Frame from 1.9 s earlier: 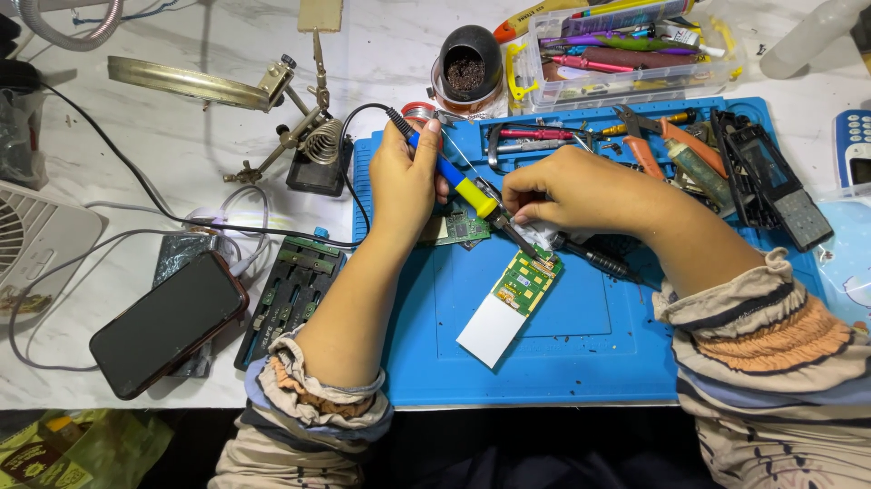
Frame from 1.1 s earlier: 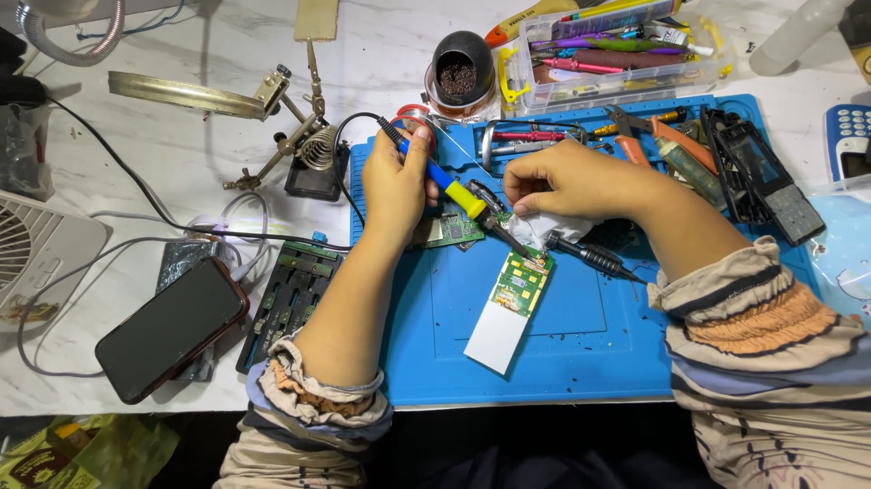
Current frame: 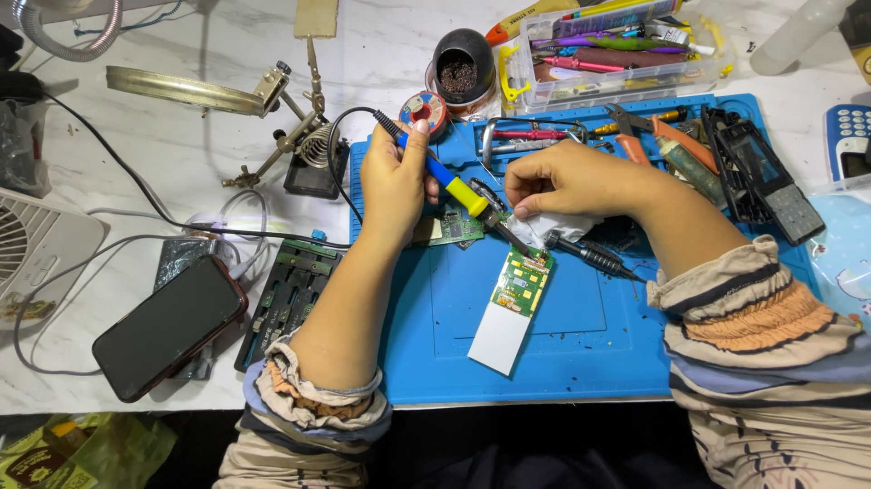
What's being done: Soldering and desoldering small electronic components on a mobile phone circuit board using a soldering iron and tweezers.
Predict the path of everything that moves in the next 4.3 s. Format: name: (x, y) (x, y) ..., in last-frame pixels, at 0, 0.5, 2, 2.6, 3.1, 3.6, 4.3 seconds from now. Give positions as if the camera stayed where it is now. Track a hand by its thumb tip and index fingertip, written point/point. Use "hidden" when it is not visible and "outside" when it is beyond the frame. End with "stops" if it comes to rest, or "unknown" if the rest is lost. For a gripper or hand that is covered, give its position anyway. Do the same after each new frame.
blue and yellow soldering iron: (449, 182) (448, 183) (434, 171) (439, 172) (436, 170) (428, 168) (480, 222)
flux syringe with yellow tip: (690, 173) (690, 173) (690, 173) (690, 173) (690, 173) (684, 172) (616, 215)
thin solder wire: (501, 194) (499, 193) (516, 130) (515, 130) (515, 130) (515, 130) hidden
left hand: (420, 124)/(419, 141) (423, 125)/(421, 145) (390, 107)/(395, 117) (397, 111)/(399, 124) (382, 106)/(389, 125) (370, 106)/(385, 126) (495, 359)/(502, 322)
right hand: (515, 215)/(517, 208) (515, 214)/(515, 207) (574, 124)/(554, 118) (739, 68)/(731, 52) (731, 92)/(722, 78) (665, 155)/(689, 161) (642, 239)/(629, 224)

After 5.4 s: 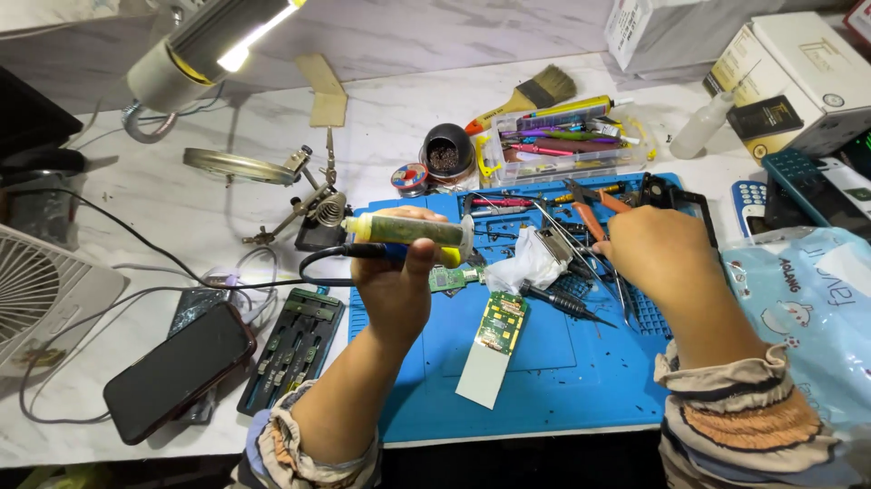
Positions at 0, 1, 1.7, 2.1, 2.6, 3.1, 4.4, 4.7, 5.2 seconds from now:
blue and yellow soldering iron: (415, 253) (429, 251) (435, 261) (437, 273) (431, 270) (435, 278) (436, 294) (442, 296) (377, 259)
flux syringe with yellow tip: (408, 231) (412, 216) (449, 244) (472, 261) (464, 260) (465, 266) (482, 281) (541, 297) (533, 303)
curved metal tweezers: (619, 283) (558, 233) (530, 243) (519, 242) (515, 245) (514, 247) (495, 227) hidden hidden
left hand: (426, 240)/(428, 228) (415, 221)/(421, 205) (461, 255)/(457, 230) (474, 274)/(485, 247) (438, 270)/(471, 245) (447, 280)/(470, 257) (465, 317)/(489, 274) (483, 342)/(490, 270) (356, 231)/(381, 228)
right hand: (598, 247)/(636, 268) (626, 222)/(655, 222) (529, 273)/(535, 250) (544, 275)/(543, 273) (540, 281)/(542, 276) (537, 288)/(539, 283) (570, 294)/(533, 235) (571, 296)/(564, 271) (544, 313)/(542, 299)

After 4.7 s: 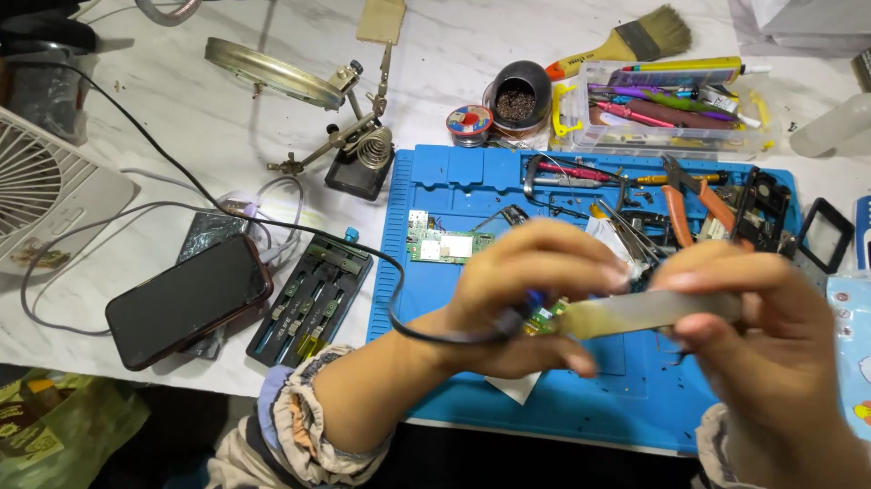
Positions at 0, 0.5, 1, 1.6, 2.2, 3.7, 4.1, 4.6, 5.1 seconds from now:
blue and yellow soldering iron: (535, 302) (448, 232) (445, 232) (443, 231) (437, 231) (457, 224) (468, 225) (462, 226) (459, 226)
flux syringe with yellow tip: (642, 312) (613, 304) (604, 306) (606, 316) (587, 300) (696, 246) (698, 238) stops
curved metal tweezers: hidden hidden hidden hidden hidden (757, 276) (678, 359) (645, 340) (603, 305)
left hand: (587, 378)/(612, 283) (428, 190)/(458, 191) (429, 187)/(458, 187) (431, 186)/(456, 188) (426, 184)/(452, 188) (436, 173)/(460, 182) (439, 177)/(468, 182) (433, 178)/(462, 183) (441, 180)/(471, 186)
right hand: (691, 324)/(685, 288) (617, 319)/(619, 302) (603, 318)/(599, 303) (598, 329)/(604, 317) (593, 312)/(574, 300) (749, 242)/(845, 170) (696, 368)/(666, 342) (616, 326)/(627, 328) (585, 299)/(595, 303)

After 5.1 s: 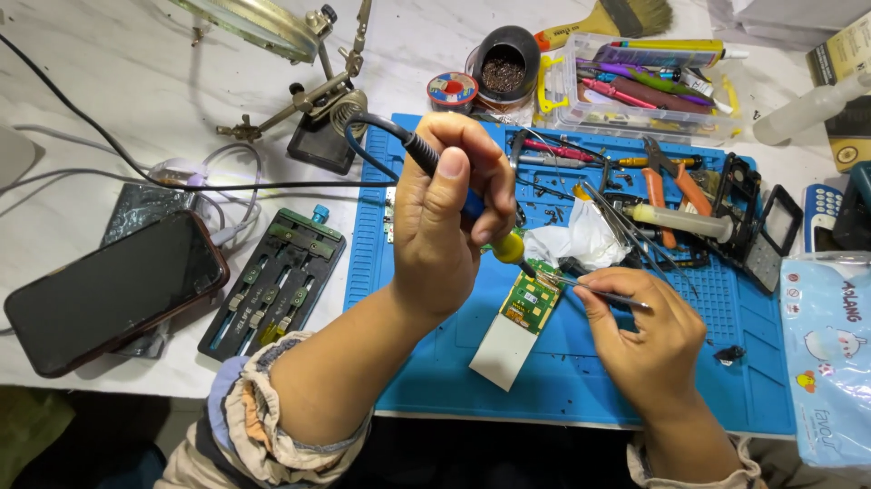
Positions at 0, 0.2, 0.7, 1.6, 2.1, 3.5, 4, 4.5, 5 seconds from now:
blue and yellow soldering iron: (475, 208) (476, 208) (479, 211) (465, 203) (464, 206) (476, 195) (496, 198) stops
curved metal tweezers: (599, 291) (595, 291) (593, 291) (587, 285) (609, 289) (618, 280) (625, 282) stops
left hand: (459, 153)/(488, 162) (457, 157)/(486, 163) (460, 157)/(489, 163) (447, 150)/(477, 155) (449, 152)/(479, 156) (452, 130)/(473, 156) (473, 140)/(489, 170) stops
right hand: (579, 285)/(591, 289) (574, 286)/(585, 285) (575, 285)/(585, 284) (567, 286)/(576, 279) (587, 288)/(598, 285) (597, 282)/(602, 276) (600, 285)/(606, 280) stops

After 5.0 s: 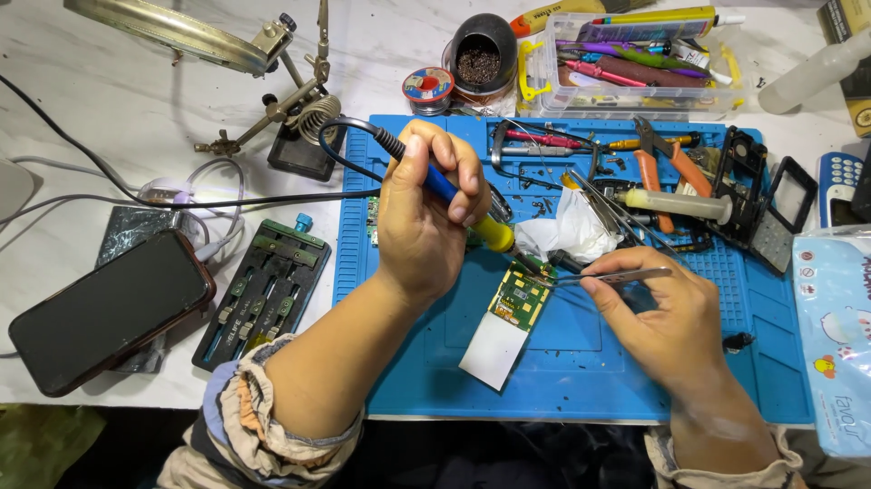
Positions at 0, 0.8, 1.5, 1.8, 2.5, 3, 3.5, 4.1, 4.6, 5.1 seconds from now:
blue and yellow soldering iron: (456, 198) (446, 196) (448, 196) (449, 197) (451, 197) (447, 197) stops
left hand: (419, 139)/(444, 165) (407, 131)/(432, 157) (411, 136)/(437, 163) (409, 139)/(439, 165) (413, 137)/(442, 168) (409, 136)/(438, 172) (402, 135)/(431, 166) (399, 136)/(429, 167) (397, 130)/(427, 162) (405, 133)/(434, 163)

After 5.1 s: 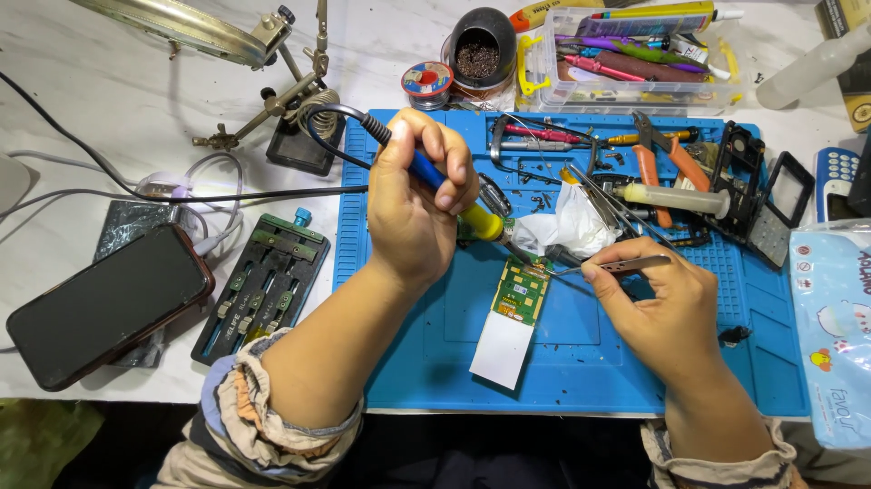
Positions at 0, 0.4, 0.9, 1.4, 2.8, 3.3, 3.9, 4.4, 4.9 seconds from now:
blue and yellow soldering iron: (444, 186) (438, 185) (435, 183) (441, 184) (444, 188) (436, 187) (426, 188) (433, 187) (437, 189)
curved metal tweezers: (610, 266) (610, 266) (610, 266) (610, 265) (613, 267) (616, 258) (609, 255) (575, 304) (609, 265)
left hand: (405, 125)/(434, 156) (392, 121)/(422, 153) (388, 119)/(418, 149) (395, 124)/(424, 154) (396, 129)/(431, 158) (390, 124)/(420, 151) (380, 122)/(412, 152) (387, 125)/(422, 152) (393, 127)/(424, 154)
right hand: (589, 265)/(595, 265) (590, 265)/(597, 264) (590, 267)/(596, 266) (591, 265)/(596, 267) (588, 265)/(597, 269) (595, 256)/(603, 256) (583, 257)/(591, 253) (558, 292)/(561, 300) (585, 262)/(594, 260)

